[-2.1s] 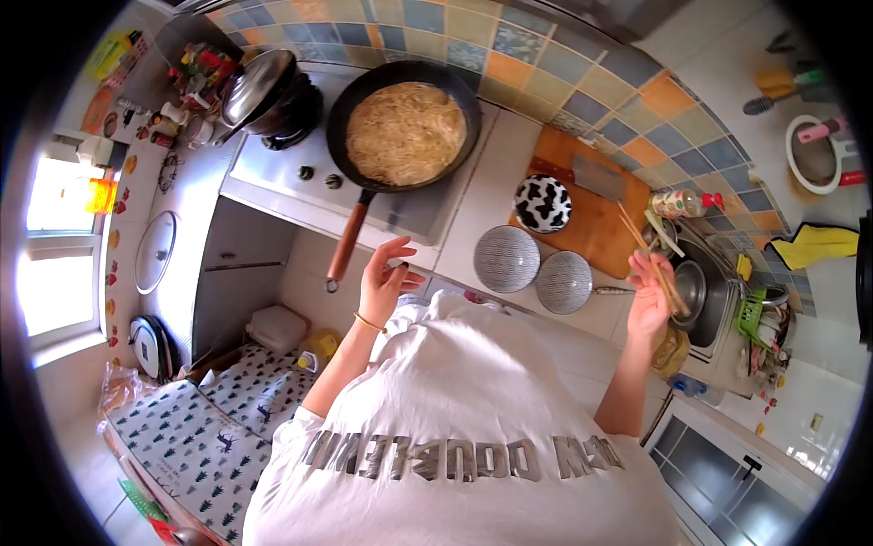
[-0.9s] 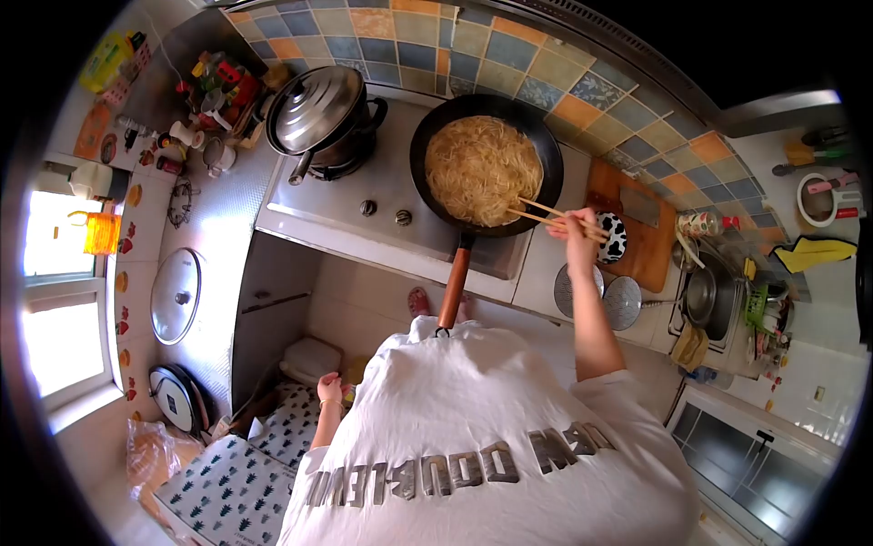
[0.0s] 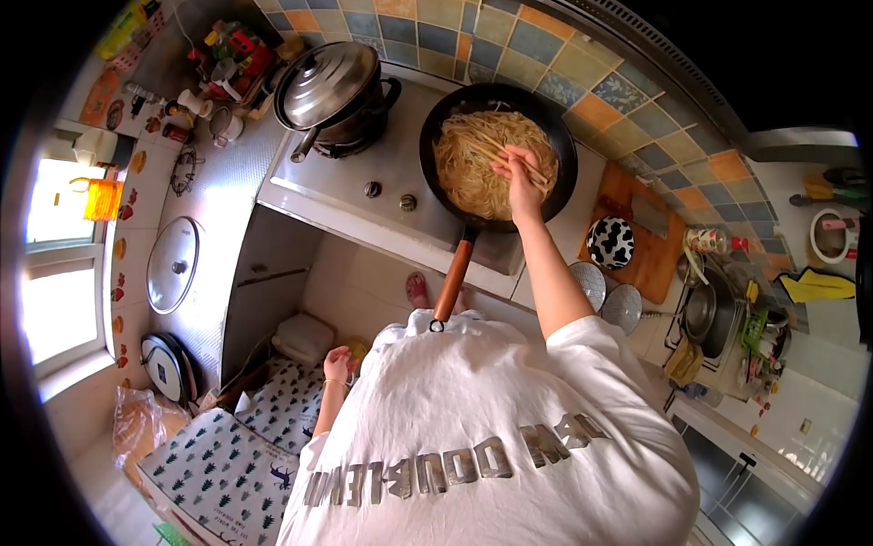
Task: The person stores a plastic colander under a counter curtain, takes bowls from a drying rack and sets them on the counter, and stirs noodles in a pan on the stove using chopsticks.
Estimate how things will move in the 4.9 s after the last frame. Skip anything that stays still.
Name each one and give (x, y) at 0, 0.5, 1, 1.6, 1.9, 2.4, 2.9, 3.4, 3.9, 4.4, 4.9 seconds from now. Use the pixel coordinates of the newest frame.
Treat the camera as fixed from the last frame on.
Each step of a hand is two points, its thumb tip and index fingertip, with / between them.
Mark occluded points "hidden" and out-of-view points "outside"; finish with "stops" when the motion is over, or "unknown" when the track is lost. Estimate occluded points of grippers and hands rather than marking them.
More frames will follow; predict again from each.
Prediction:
pair of wooden chopsticks: (507, 160) (548, 216) (582, 243) (579, 250) (579, 249) (582, 240) (547, 226) (524, 163) (512, 182) (553, 227) (582, 201)
left hand: (344, 354)/(345, 346) (346, 342)/(346, 336) (390, 209)/(403, 219) (400, 197)/(418, 202) (399, 196)/(419, 202) (398, 197)/(419, 202) (396, 197)/(420, 201) (440, 234)/(449, 241) (476, 273)/(472, 270) stops
right hand: (513, 155)/(507, 149) (555, 215)/(550, 206) (602, 242)/(594, 236) (598, 252)/(590, 244) (597, 250)/(588, 242) (598, 240)/(589, 233) (554, 221)/(547, 217) (536, 163)/(530, 158) (518, 179)/(515, 175) (558, 223)/(551, 218) (594, 197)/(585, 189)

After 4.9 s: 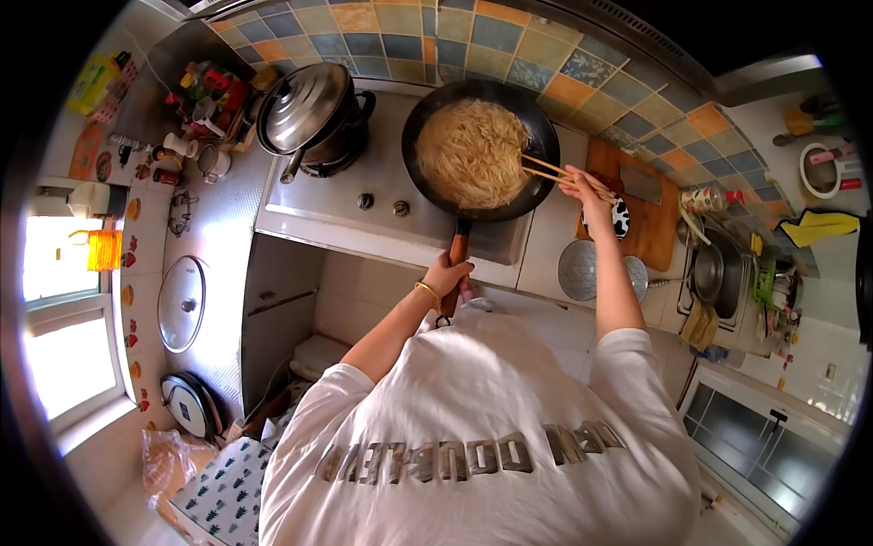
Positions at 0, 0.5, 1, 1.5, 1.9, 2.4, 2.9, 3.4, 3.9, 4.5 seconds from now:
pair of wooden chopsticks: (567, 179) (509, 158) (511, 176) (580, 203) (528, 215) (522, 148) (503, 191) (548, 213) (518, 176) (511, 187)
right hand: (579, 172)/(569, 166) (526, 154)/(511, 148) (514, 169)/(507, 160) (589, 194)/(577, 192) (534, 205)/(527, 206) (525, 141)/(520, 140) (509, 185)/(506, 182) (560, 203)/(551, 205) (524, 169)/(517, 169) (515, 180)/(508, 176)

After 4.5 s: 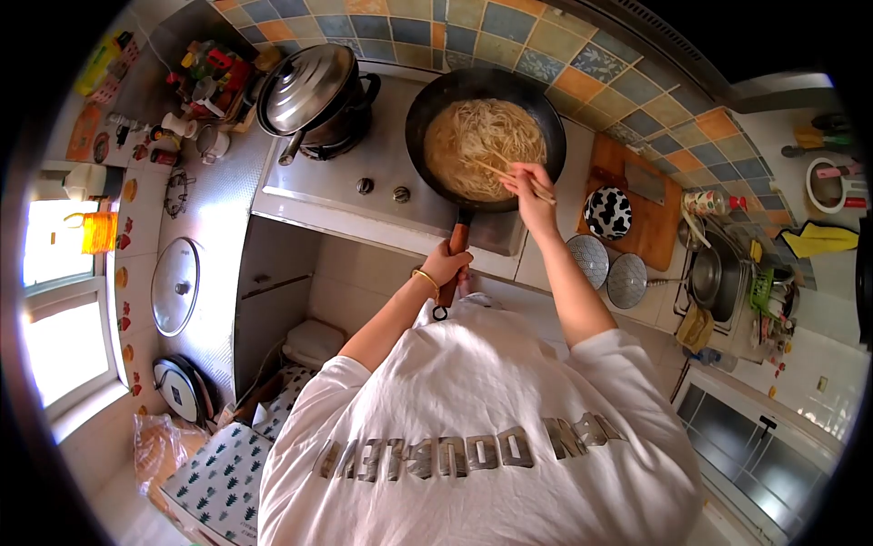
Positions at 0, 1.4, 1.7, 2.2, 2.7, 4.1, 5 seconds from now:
pair of wooden chopsticks: (516, 177) (519, 130) (514, 156) (566, 195) (555, 159) (538, 125) (537, 123)
right hand: (520, 170)/(513, 167) (542, 129)/(530, 127) (522, 148)/(510, 142) (578, 190)/(568, 185) (572, 151)/(558, 150) (542, 110)/(531, 112) (552, 115)/(541, 115)

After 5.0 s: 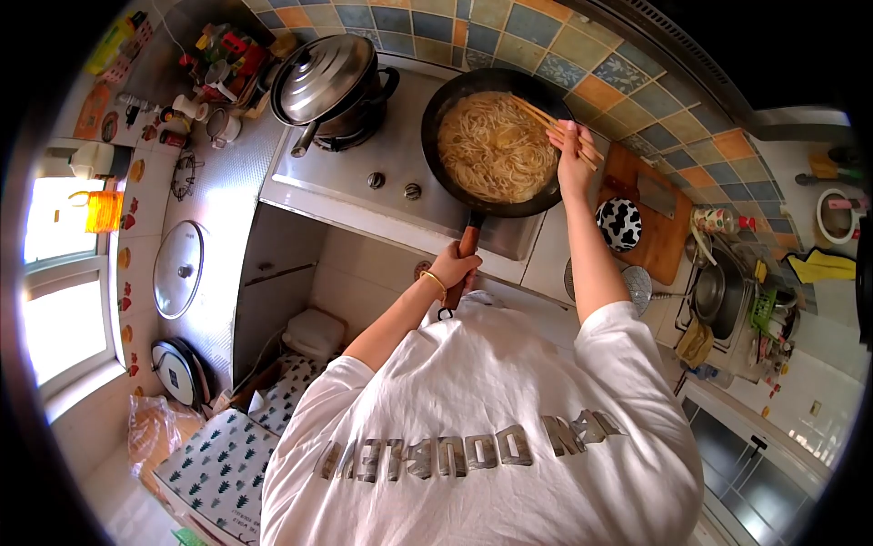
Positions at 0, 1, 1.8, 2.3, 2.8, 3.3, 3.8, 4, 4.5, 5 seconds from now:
pair of wooden chopsticks: (557, 131) (531, 181) (525, 168) (513, 162) (515, 157) (519, 158) (547, 176) (533, 163) (517, 152) (543, 154)
right hand: (572, 124)/(561, 123) (549, 180)/(538, 177) (535, 165)/(526, 165) (516, 159)/(509, 155) (519, 152)/(512, 150) (529, 147)/(519, 147) (567, 168)/(553, 169) (546, 155)/(534, 152) (525, 141)/(514, 142) (576, 146)/(560, 149)

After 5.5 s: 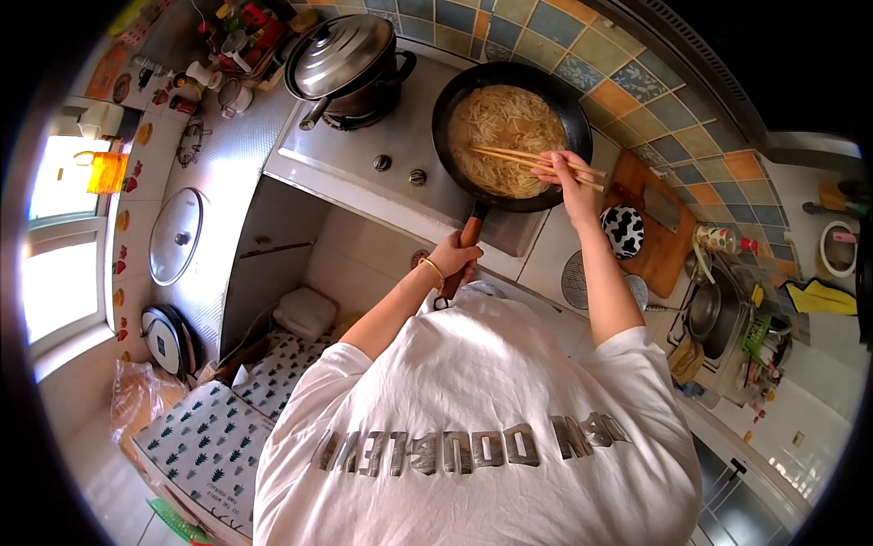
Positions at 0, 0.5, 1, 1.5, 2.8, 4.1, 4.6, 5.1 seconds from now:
pair of wooden chopsticks: (540, 165) (542, 157) (550, 155) (595, 167) (647, 394) (587, 518) (599, 516) (654, 497)
small pale food scrap: hidden hidden hidden (534, 135) (661, 324) hidden hidden hidden
left hand: (482, 252)/(473, 248) (482, 252)/(474, 248) (482, 251)/(473, 247) (482, 252)/(473, 246) (615, 326)/(623, 336) (646, 489)/(638, 493) (656, 486)/(649, 490) (682, 471)/(678, 474)
right hand: (557, 154)/(545, 156) (567, 145)/(554, 148) (581, 148)/(565, 149) (620, 162)/(604, 161) (645, 458)/(644, 445) (585, 527)/(584, 520) (596, 525)/(596, 519) (641, 520)/(645, 517)

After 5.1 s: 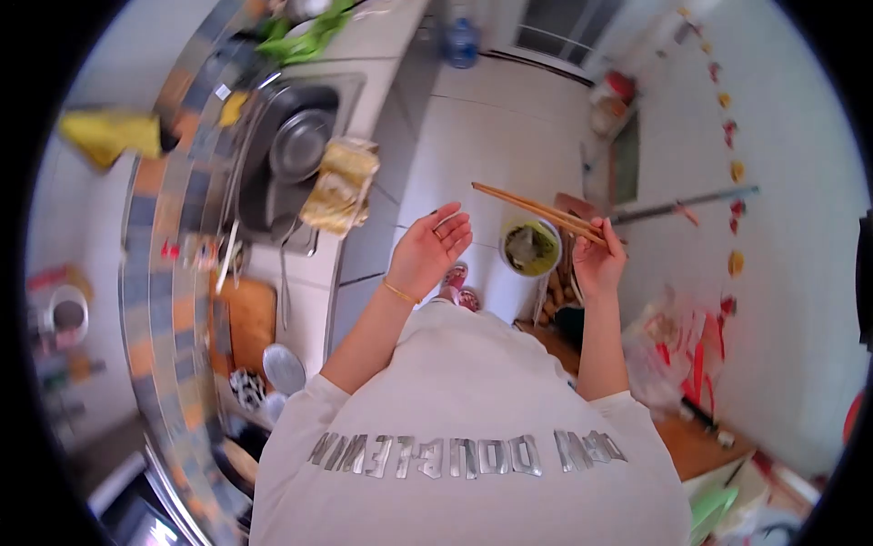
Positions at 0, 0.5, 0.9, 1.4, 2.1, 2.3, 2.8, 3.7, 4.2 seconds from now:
pair of wooden chopsticks: (543, 214) (347, 337) (256, 455) (236, 476) (235, 476) (226, 481) (249, 487) (253, 481) (239, 482)
left hand: (433, 217)/(455, 207) (300, 407)/(306, 389) (287, 515)/(282, 507) (297, 542)/(289, 535) (277, 531)/(271, 524) (278, 535)/(272, 529) (283, 540)/(276, 534) stops
right hand: (613, 222)/(600, 222) (383, 296)/(374, 311) (252, 438)/(253, 443) (227, 475)/(233, 473) (228, 475)/(231, 472) (219, 479)/(221, 477) (245, 488)/(246, 486) (245, 480)/(249, 477) (234, 482)/(237, 479)

